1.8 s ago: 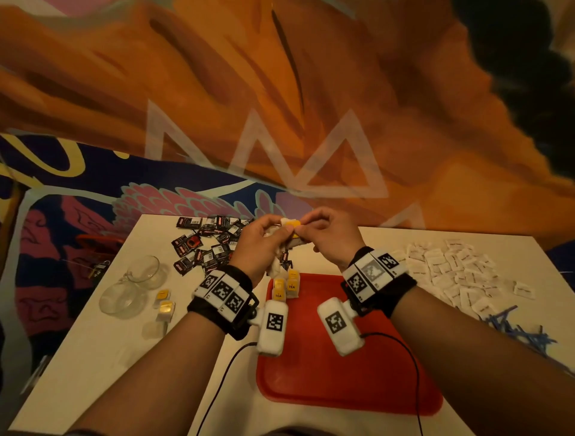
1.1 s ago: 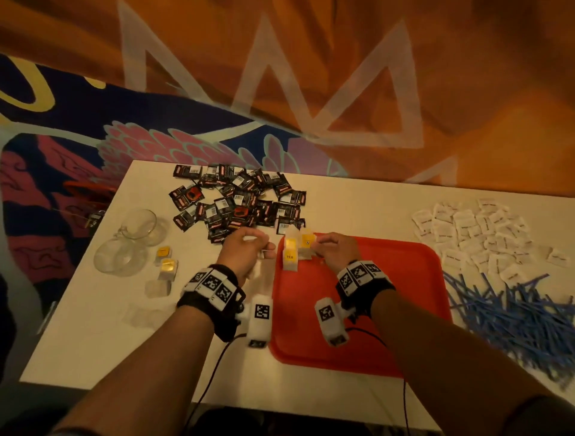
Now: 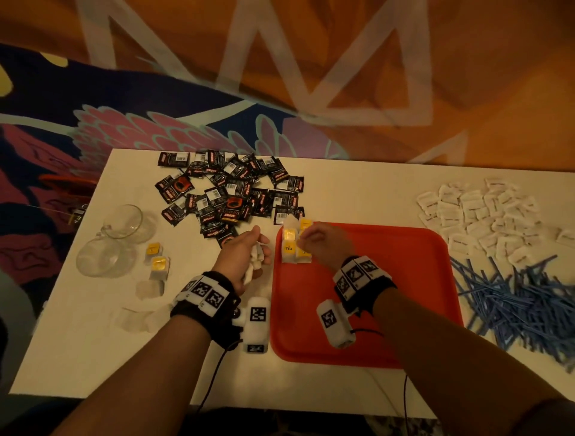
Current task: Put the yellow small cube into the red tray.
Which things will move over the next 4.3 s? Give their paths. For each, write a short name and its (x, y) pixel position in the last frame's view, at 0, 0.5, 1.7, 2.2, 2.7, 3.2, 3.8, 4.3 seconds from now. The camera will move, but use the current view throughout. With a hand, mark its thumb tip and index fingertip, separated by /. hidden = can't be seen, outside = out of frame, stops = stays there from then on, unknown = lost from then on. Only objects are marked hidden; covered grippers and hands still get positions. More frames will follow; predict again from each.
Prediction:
white tea bag: hidden hidden (314, 188) (292, 249) (290, 262) stops
white tea bag: hidden hidden hidden hidden hidden hidden (295, 249) (331, 222)
left hand: (257, 226)/(267, 241) (298, 192)/(313, 221) (310, 172)/(312, 179) (243, 237)/(246, 243) (212, 270)/(216, 272) (224, 266)/(228, 272) (282, 200)/(313, 233) (321, 208)/(331, 225)
right hand: (296, 242)/(300, 239) (300, 255)/(290, 231) (321, 206)/(330, 206) (292, 259)/(299, 255) (284, 270)/(292, 267) (291, 271)/(293, 269) (302, 250)/(297, 238) (341, 211)/(349, 214)

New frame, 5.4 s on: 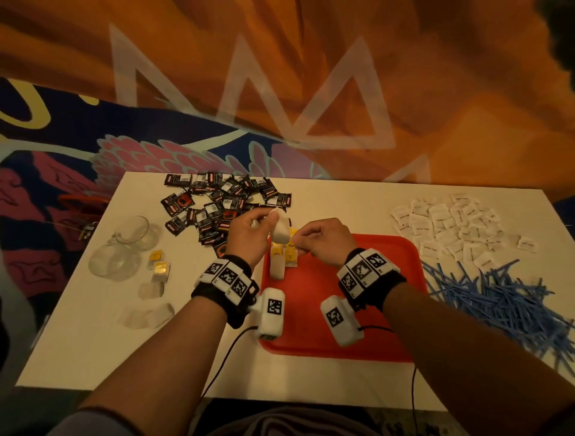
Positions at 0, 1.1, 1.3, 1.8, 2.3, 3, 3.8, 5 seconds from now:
white tea bag: (281, 228) (290, 268) stops
white tea bag: hidden hidden hidden hidden (279, 246) (287, 233) (308, 192) (278, 249)
left hand: (275, 212)/(279, 212) (276, 274)/(277, 271) (277, 273)/(277, 271) (246, 226)/(274, 246) (264, 200)/(296, 231) (271, 193)/(299, 226) (218, 184)/(228, 199) (266, 229)/(269, 229)
right hand: (293, 240)/(293, 241) (297, 272)/(297, 273) (300, 267)/(300, 266) (285, 255)/(281, 248) (280, 249)/(278, 238) (286, 239)/(283, 229) (306, 201)/(315, 178) (281, 255)/(284, 255)

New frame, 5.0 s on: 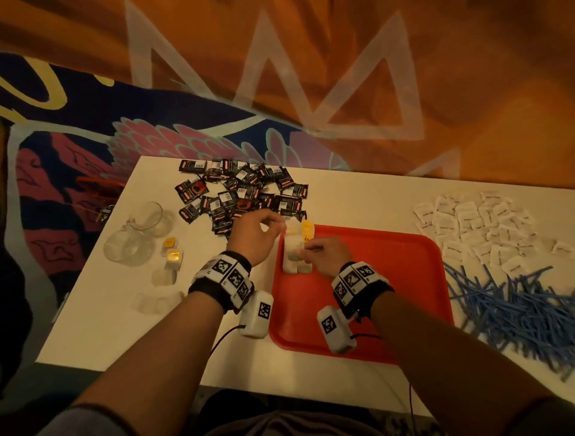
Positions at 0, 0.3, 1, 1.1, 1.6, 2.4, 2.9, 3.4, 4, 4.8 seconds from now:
white tea bag: (294, 245) (296, 271) (290, 267) stops
white tea bag: hidden hidden (243, 265) (250, 257) (282, 242) (301, 201) (292, 204) (294, 231) (306, 274) (303, 273)
left hand: (282, 222)/(285, 223) (259, 241)/(261, 242) (255, 238)/(260, 239) (261, 231)/(266, 233) (283, 229)/(287, 243) (297, 202)/(301, 196) (292, 205)/(285, 193) (294, 232)/(292, 229) (282, 282)/(289, 276) (283, 290)/(294, 270)
right hand: (296, 250)/(299, 250) (297, 275)/(300, 271) (278, 266)/(287, 254) (261, 271)/(265, 245) (297, 224)/(296, 227) (302, 228)/(296, 229) (308, 229)/(308, 201) (295, 236)/(294, 232) (308, 274)/(310, 275) (311, 274)/(310, 266)

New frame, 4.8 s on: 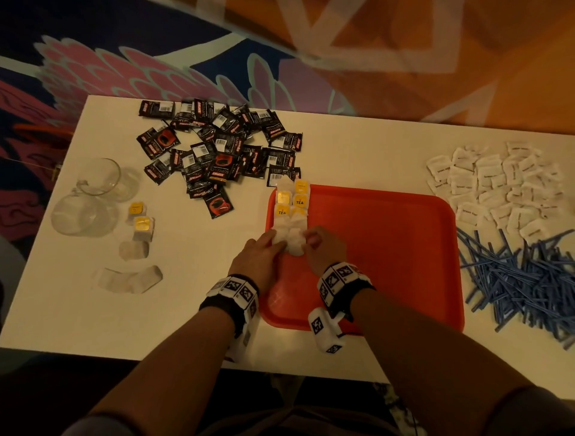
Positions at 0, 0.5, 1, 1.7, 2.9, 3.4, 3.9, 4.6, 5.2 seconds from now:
tea bag with yellow tag: (143, 228) (143, 228) (143, 228) (143, 228) (157, 253) (171, 258) (145, 198) (245, 138) (326, 159)
white tea bag: (134, 250) (134, 250) (134, 250) (134, 250) (145, 271) hidden hidden hidden hidden
tea bag with yellow tag: (136, 210) (136, 210) (136, 210) (136, 210) (153, 239) hidden hidden hidden hidden
bunch of white tea bags: (129, 280) (129, 280) (129, 280) (129, 280) hidden (168, 259) (165, 229) (222, 209) (273, 153)
left hand: (274, 263)/(285, 239) (273, 248)/(282, 226) (274, 245)/(283, 224) (192, 256)/(175, 228) (161, 282)/(125, 247) (166, 262)/(167, 253) (163, 207)/(171, 196) (214, 152)/(231, 191) (310, 146)/(311, 147)
right hand: (306, 244)/(304, 235) (303, 236)/(296, 221) (306, 232)/(306, 217) (290, 232)/(289, 216) (165, 254)/(158, 235) (179, 242)/(180, 234) (158, 214)/(156, 198) (253, 135)/(254, 140) (317, 170)/(324, 160)

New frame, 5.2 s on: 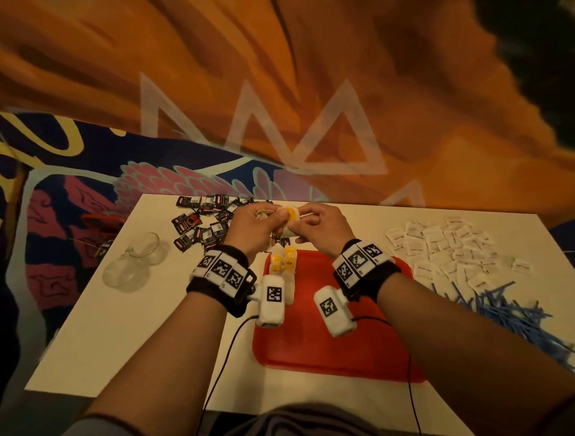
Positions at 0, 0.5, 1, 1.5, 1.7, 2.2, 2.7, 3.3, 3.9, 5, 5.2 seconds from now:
tea bag with yellow tag: (290, 217) (287, 248) (274, 304) (272, 299) stops
white tea bag: hidden hidden hidden hidden hidden hidden hidden (278, 236) (268, 234) (286, 303) (287, 302)
tea bag with yellow tag: hidden hidden hidden hidden hidden (235, 271) (254, 258) (242, 263) (249, 254) hidden hidden
bunch of white tea bags: (263, 217) (256, 240) (210, 288) (204, 289) (210, 287) (237, 265) (250, 252) (233, 266) (245, 228) hidden hidden
left hand: (283, 211)/(284, 213) (275, 237)/(277, 239) (226, 283)/(228, 285) (221, 284)/(223, 285) (226, 282)/(229, 283) (242, 237)/(255, 257) (265, 223)/(284, 235) (255, 237)/(263, 245) (271, 226)/(270, 224) (263, 313)/(273, 304) (270, 314)/(274, 300)
right hand: (287, 224)/(291, 218) (290, 253)/(293, 252) (279, 305)/(281, 303) (277, 302)/(280, 301) (278, 298)/(283, 298) (253, 256)/(255, 251) (263, 250)/(261, 236) (283, 224)/(279, 213) (272, 246)/(274, 240) (286, 307)/(293, 305) (290, 304)/(297, 302)

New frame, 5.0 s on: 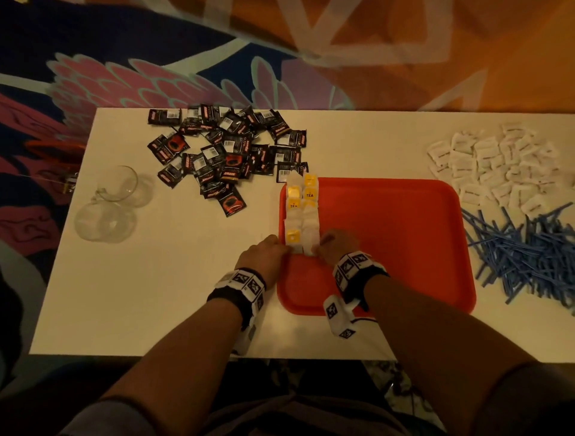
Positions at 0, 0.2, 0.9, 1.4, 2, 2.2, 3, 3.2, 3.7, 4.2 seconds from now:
tea bag with yellow tag: hidden hidden (276, 231) (296, 178) (299, 162) (304, 147) (292, 233) (294, 224) (308, 192) (305, 193)
bunch of white tea bags: hidden hidden (267, 228) (265, 217) (284, 163) (276, 153) (261, 218) (265, 215) (279, 184) (282, 176)
left hand: (286, 259)/(295, 246) (294, 259)/(296, 241) (274, 189)/(285, 211) (278, 183)/(284, 190) (307, 160)/(298, 155) (301, 143)/(301, 147) (279, 217)/(278, 212) (283, 219)/(284, 221) (299, 182)/(299, 179) (304, 176)/(305, 178)
right hand: (310, 248)/(318, 244) (314, 244)/(322, 241) (285, 242)/(280, 225) (302, 164)/(308, 165) (304, 143)/(305, 146) (309, 140)/(317, 136) (301, 237)/(301, 232) (300, 229)/(299, 226) (300, 194)/(302, 197) (304, 193)/(303, 176)

